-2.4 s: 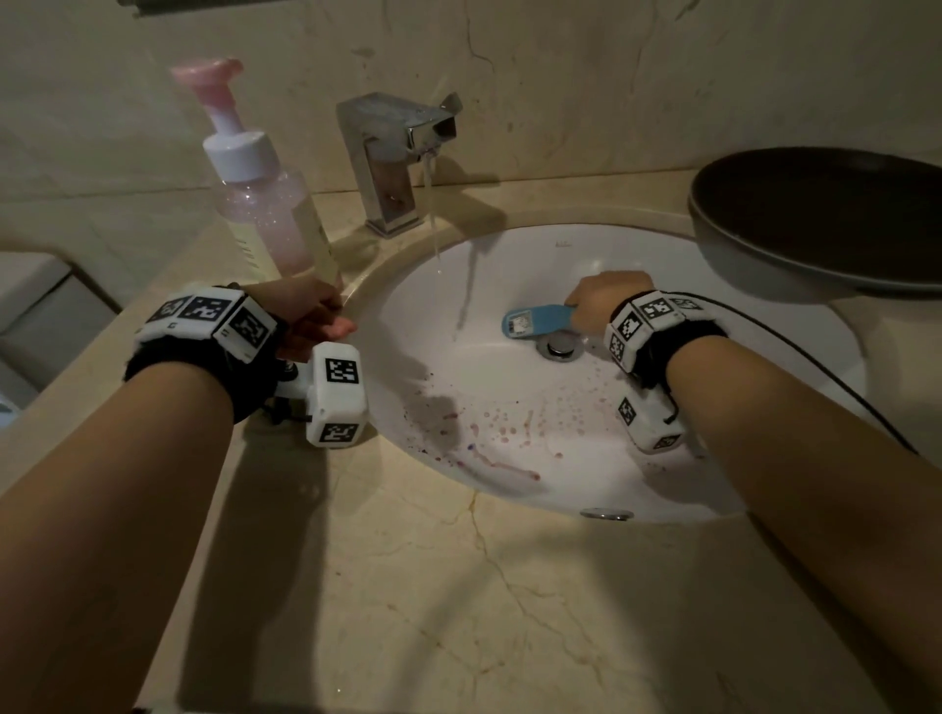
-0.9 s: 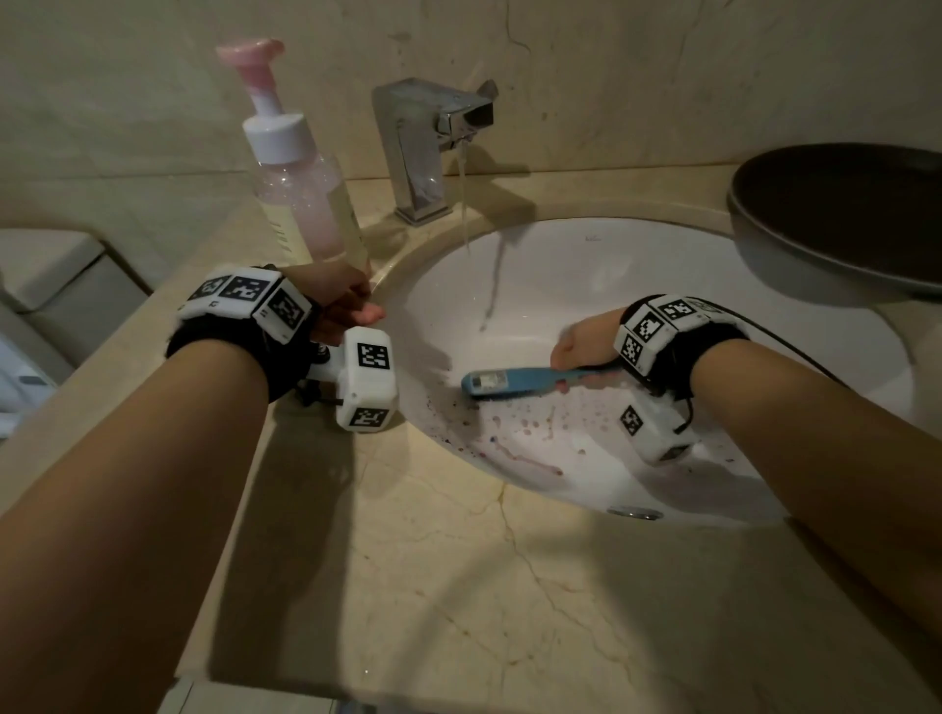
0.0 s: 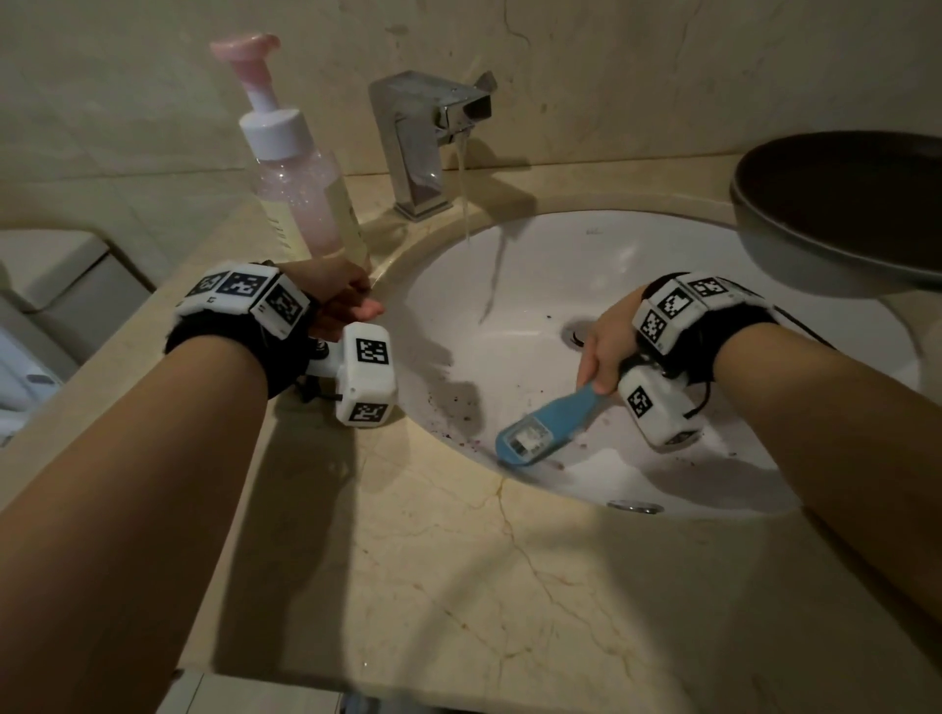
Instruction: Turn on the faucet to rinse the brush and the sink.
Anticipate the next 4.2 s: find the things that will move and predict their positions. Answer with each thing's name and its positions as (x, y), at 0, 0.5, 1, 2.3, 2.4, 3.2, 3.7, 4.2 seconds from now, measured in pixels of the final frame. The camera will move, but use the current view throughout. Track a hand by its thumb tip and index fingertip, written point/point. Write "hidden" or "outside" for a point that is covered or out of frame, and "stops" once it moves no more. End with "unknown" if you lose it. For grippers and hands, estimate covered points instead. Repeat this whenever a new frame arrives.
blue scrub brush: (571, 412) (560, 378) (536, 343) (499, 386) (480, 378) (509, 358) (512, 347) (523, 326)
right hand: (598, 389)/(575, 396) (587, 359)/(571, 366) (563, 332)/(551, 341) (520, 371)/(499, 379) (509, 368)/(482, 374) (542, 345)/(525, 358) (535, 332)/(523, 339) (549, 317)/(536, 322)

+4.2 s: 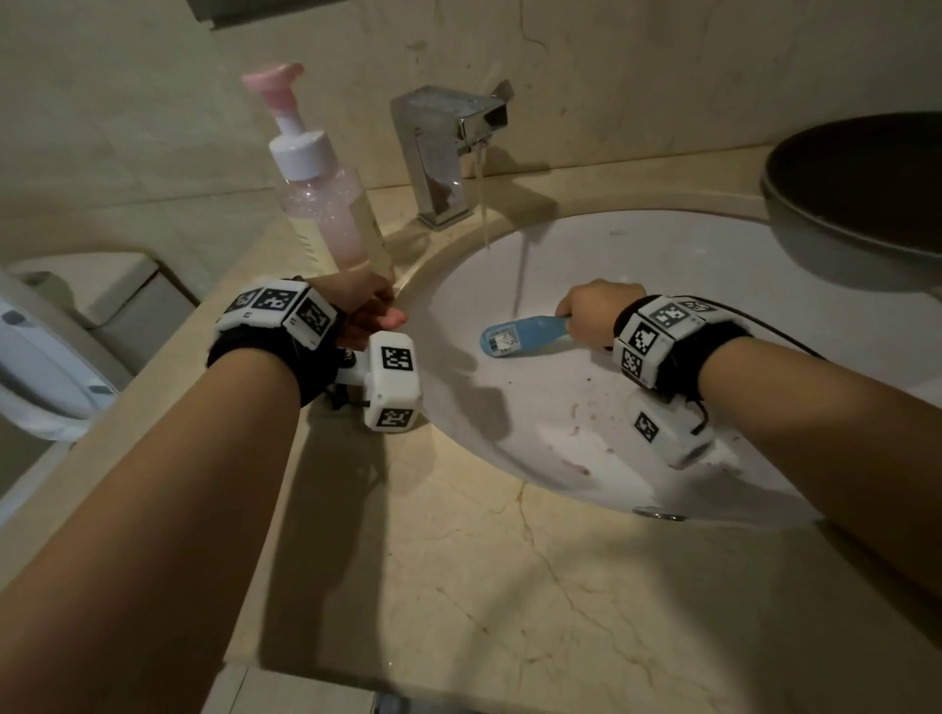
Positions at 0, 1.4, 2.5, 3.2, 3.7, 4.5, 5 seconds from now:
blue scrub brush: (546, 330) (544, 343) (536, 351) (535, 360) (558, 354) (520, 333) (614, 308)
right hand: (572, 320)/(560, 326) (565, 330)/(563, 335) (561, 338)/(550, 345) (559, 350)/(552, 357) (582, 341)/(576, 350) (548, 319)/(538, 322) (634, 306)/(642, 312)

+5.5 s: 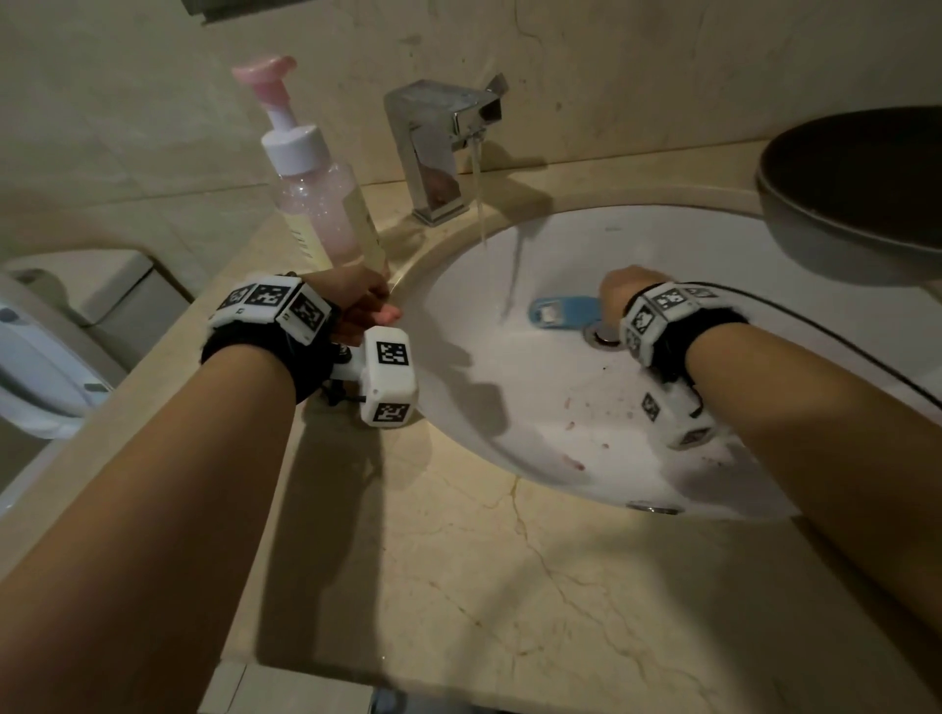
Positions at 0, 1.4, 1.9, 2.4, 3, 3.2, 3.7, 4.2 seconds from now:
blue scrub brush: (583, 312) (619, 389) (637, 424) (598, 422) (606, 434) (633, 366) (653, 424) (658, 351)
right hand: (605, 330)/(619, 320) (649, 374)/(641, 373) (652, 394)/(627, 408) (620, 389)/(603, 398) (638, 402)/(625, 413) (668, 354)/(670, 360) (679, 397)/(663, 401) (691, 332)/(679, 336)

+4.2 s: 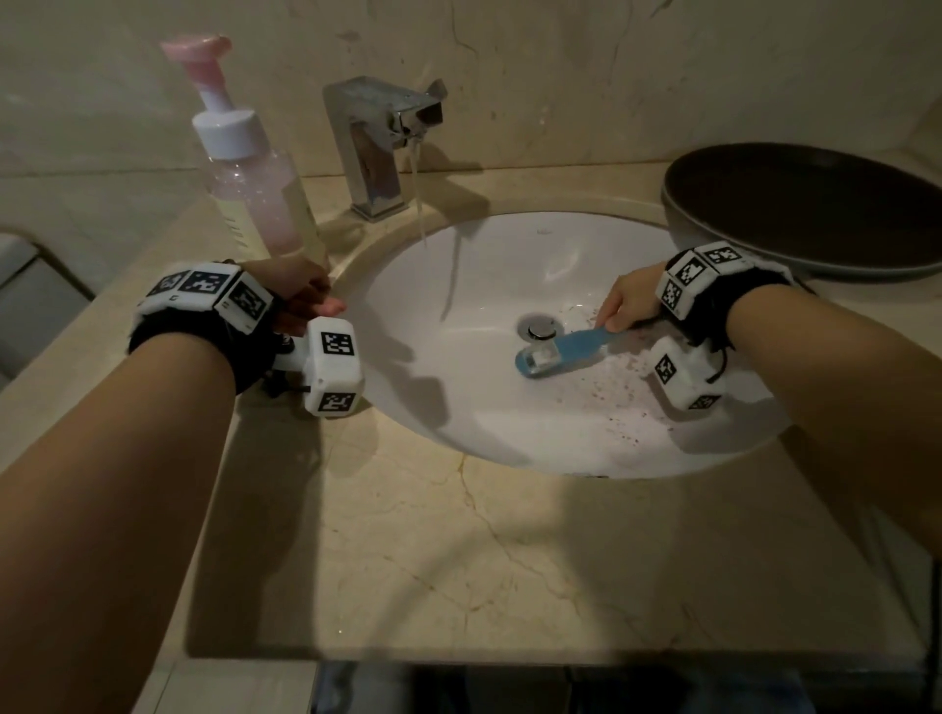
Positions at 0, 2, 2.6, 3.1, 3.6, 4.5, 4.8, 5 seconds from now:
blue scrub brush: (584, 345) hidden (589, 313) (564, 324) (584, 335) (490, 262) (443, 237) (445, 238)
left hand: (330, 276)/(331, 294) (331, 281)/(333, 303) (327, 282)/(329, 295) (331, 272)/(332, 293) (334, 274)/(331, 291) (466, 284)/(480, 323) (457, 263)/(454, 305) (454, 260)/(455, 296)

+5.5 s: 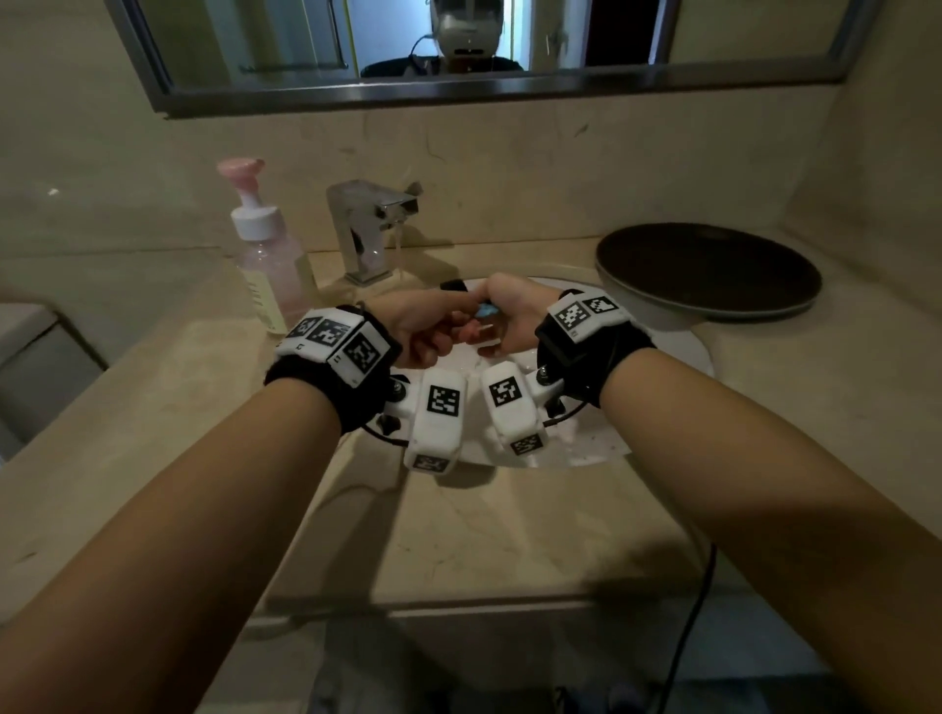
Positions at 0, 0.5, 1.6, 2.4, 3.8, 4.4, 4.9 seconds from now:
blue scrub brush: (480, 306) (509, 310) (524, 353) (541, 354) (540, 377) (580, 388) (582, 398)
left hand: (484, 302)/(467, 322) (493, 308)/(490, 319) (491, 346)/(501, 355) (516, 351)/(519, 359) (512, 373)/(513, 380) (551, 387)/(546, 396) (539, 399)/(542, 407)
right hand: (466, 310)/(461, 314) (583, 300)/(572, 313) (715, 284)/(716, 297) (702, 328)/(712, 326) stops

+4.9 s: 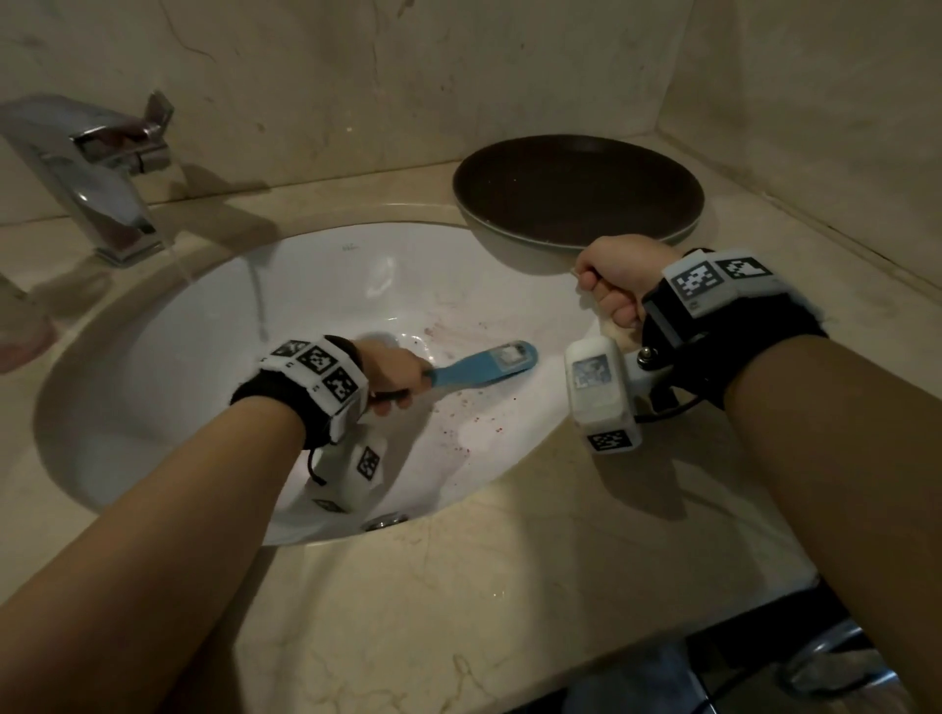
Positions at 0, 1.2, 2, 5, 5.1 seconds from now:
blue scrub brush: (459, 372) (464, 383) (406, 390) (318, 304) (330, 309)
left hand: (408, 383)/(414, 391) (416, 375)/(411, 383) (360, 398)/(358, 411) (279, 316)/(280, 332) (294, 323)/(299, 338)
right hand: (583, 274)/(589, 274) (587, 269)/(591, 269) (585, 268)/(588, 269) (576, 273)/(556, 292) (581, 267)/(562, 284)

